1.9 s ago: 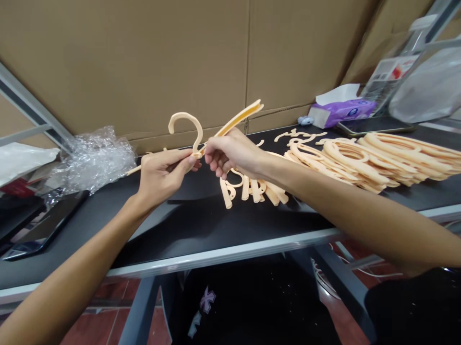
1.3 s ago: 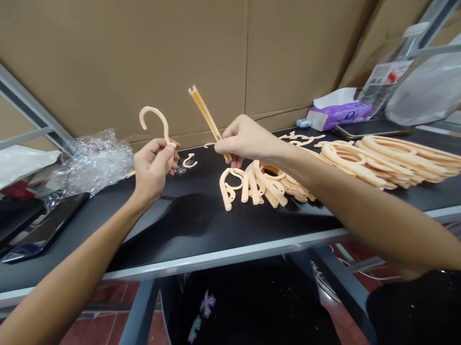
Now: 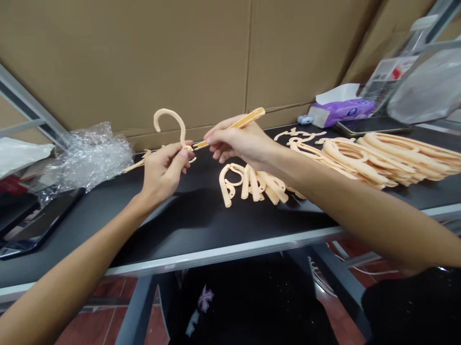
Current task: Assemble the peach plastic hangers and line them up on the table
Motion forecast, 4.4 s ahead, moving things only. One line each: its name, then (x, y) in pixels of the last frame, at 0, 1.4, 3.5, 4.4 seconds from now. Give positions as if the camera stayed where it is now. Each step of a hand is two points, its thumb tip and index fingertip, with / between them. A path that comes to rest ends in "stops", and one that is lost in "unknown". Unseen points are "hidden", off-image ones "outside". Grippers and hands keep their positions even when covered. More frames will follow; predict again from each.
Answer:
peach plastic hanger body with hook: (183, 140) (194, 170) (178, 136) (172, 141)
peach plastic hanger arm: (232, 127) (226, 143) (207, 152) (197, 156)
left hand: (192, 152)/(195, 152) (195, 170)/(197, 168) (180, 147)/(182, 139) (172, 151)/(172, 147)
right hand: (204, 145)/(204, 141) (215, 154)/(203, 155) (255, 137)/(249, 135) (258, 137)/(253, 140)

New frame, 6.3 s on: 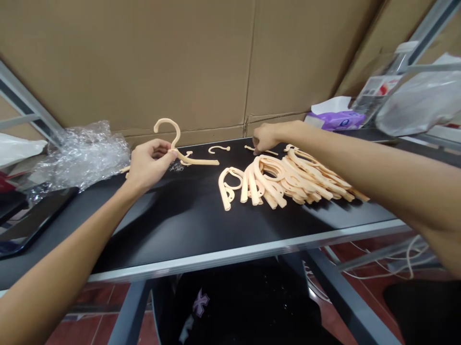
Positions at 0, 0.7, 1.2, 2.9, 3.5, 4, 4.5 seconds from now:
peach plastic hanger body with hook: (174, 146) (169, 154) (168, 152) (159, 163) (155, 175) (140, 187) (143, 182)
peach plastic hanger arm: (198, 162) (198, 166) (195, 166) (186, 175) (180, 176) (192, 171) (191, 175)
small peach hanger end clip: hidden (246, 142) (214, 141) (230, 114) (228, 140) (224, 115) (229, 123)
left hand: (177, 153)/(174, 152) (184, 162)/(178, 165) (182, 159)/(175, 165) (170, 158)/(157, 148) (162, 169)/(158, 163) (196, 175)/(195, 175) (192, 177)/(192, 178)

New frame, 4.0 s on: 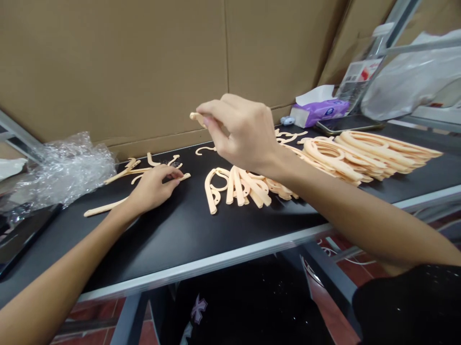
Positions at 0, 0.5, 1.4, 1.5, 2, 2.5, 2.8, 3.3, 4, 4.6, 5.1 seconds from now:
peach plastic hanger body with hook: (124, 199) (126, 194) (132, 188) (130, 190) (128, 189) (126, 187) (128, 187) (123, 186) (120, 184) (121, 184) (113, 183)
small peach hanger end clip: (198, 118) (206, 126) (199, 117) (198, 149) (198, 174) (198, 178) (198, 178) (195, 177) (196, 178) (195, 179) (191, 170)
left hand: (183, 180)/(183, 180) (178, 183)/(179, 184) (180, 177)/(179, 178) (182, 176)/(181, 177) (188, 181)/(188, 183) (189, 184)/(190, 188) (189, 184)/(190, 188) (187, 182)/(184, 189) (187, 182)/(187, 189) (187, 181)/(185, 188) (179, 176)/(176, 179)
right hand: (202, 114)/(196, 114) (205, 122)/(210, 130) (200, 122)/(207, 131) (200, 143)/(208, 149) (202, 169)/(213, 176) (204, 174)/(213, 181) (205, 172)/(209, 180) (203, 171)/(207, 178) (200, 172)/(209, 179) (210, 174)/(208, 181) (201, 165)/(202, 170)

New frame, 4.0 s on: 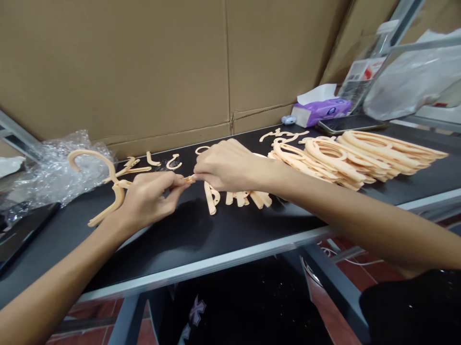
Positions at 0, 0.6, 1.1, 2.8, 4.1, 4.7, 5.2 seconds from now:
peach plastic hanger body with hook: (117, 183) (118, 183) (109, 181) (103, 178) (100, 178) (102, 183) (111, 173)
peach plastic hanger arm: (182, 181) (183, 181) (171, 172) hidden hidden hidden hidden
small peach hanger end clip: (194, 177) (194, 178) (190, 169) (194, 158) (191, 158) (189, 164) (190, 154)
small peach hanger end clip: hidden hidden (270, 134) (270, 134) (272, 120) (188, 142) (199, 142)
left hand: (185, 182)/(186, 188) (185, 181)/(184, 187) (178, 175)/(175, 178) (169, 169)/(177, 160) (169, 167)/(174, 160) (173, 168)/(178, 162) (167, 169)/(180, 155)
right hand: (199, 171)/(208, 178) (209, 173)/(208, 180) (200, 164)/(201, 170) (351, 25)/outside (278, 123)/(276, 125) (202, 148)/(198, 145) (205, 143)/(207, 145)

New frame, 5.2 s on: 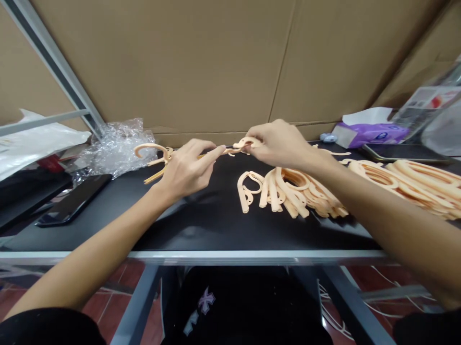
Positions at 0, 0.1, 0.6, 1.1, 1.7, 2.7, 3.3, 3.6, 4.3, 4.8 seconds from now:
peach plastic hanger body with hook: (167, 155) (178, 143) (209, 142) (199, 134) (205, 125) (177, 140) (172, 154) (175, 158) (178, 156) (180, 151)
peach plastic hanger arm: hidden (221, 141) (239, 144) (232, 132) (215, 107) (163, 157) (158, 171) (162, 172) (164, 170) (166, 170)
small peach hanger end clip: (234, 151) (250, 136) (276, 136) (267, 118) hidden (142, 164) (135, 180) (140, 179) stops
small peach hanger end clip: (243, 143) (258, 129) (288, 127) (281, 105) (271, 116) (236, 146) (243, 145) (238, 166) stops
left hand: (211, 161)/(225, 151) (210, 163)/(228, 154) (215, 153)/(205, 142) (204, 144)/(211, 153) (199, 142)/(208, 139) (219, 142)/(216, 149) (225, 159)/(220, 175) (227, 165)/(221, 180) (231, 169)/(223, 185) (229, 166)/(217, 184)
right hand: (248, 145)/(247, 147) (259, 135)/(257, 137) (281, 137)/(283, 136) (273, 114)/(274, 103) (271, 118)/(270, 122) (231, 159)/(238, 160) (241, 143)/(246, 157) (241, 167)/(244, 169) (244, 171)/(247, 176) (244, 171)/(256, 175)

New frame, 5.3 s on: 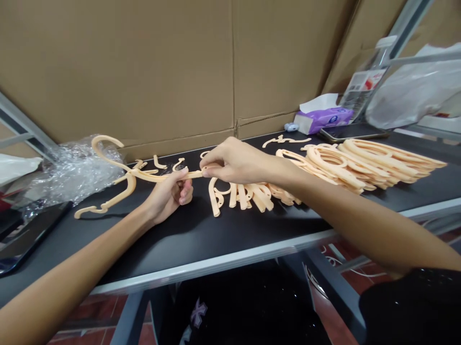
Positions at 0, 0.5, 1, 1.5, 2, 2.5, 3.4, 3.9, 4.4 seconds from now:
peach plastic hanger body with hook: (132, 172) (144, 150) (134, 146) (148, 151) (137, 149) (123, 166) (126, 178) stops
peach plastic hanger arm: (120, 196) (130, 176) (119, 177) (125, 176) (121, 175) (115, 185) (113, 186) (113, 190) (116, 186)
small peach hanger end clip: (89, 210) (107, 193) (95, 196) (91, 192) (98, 187) (98, 196) (94, 193) (93, 197) (101, 192)
small peach hanger end clip: (207, 170) (216, 152) (218, 132) (217, 148) (212, 151) (192, 169) (192, 176) stops
left hand: (192, 168)/(185, 191) (174, 150)/(177, 160) (158, 145)/(162, 150) (172, 154)/(176, 158) (168, 150)/(170, 157) (186, 168)/(186, 181) (190, 179)/(175, 185) stops
right hand: (210, 172)/(222, 175) (215, 155)/(216, 160) (209, 147)/(218, 153) (212, 143)/(224, 151) (212, 153)/(208, 155) (198, 166)/(198, 171) (200, 176)/(204, 183) stops

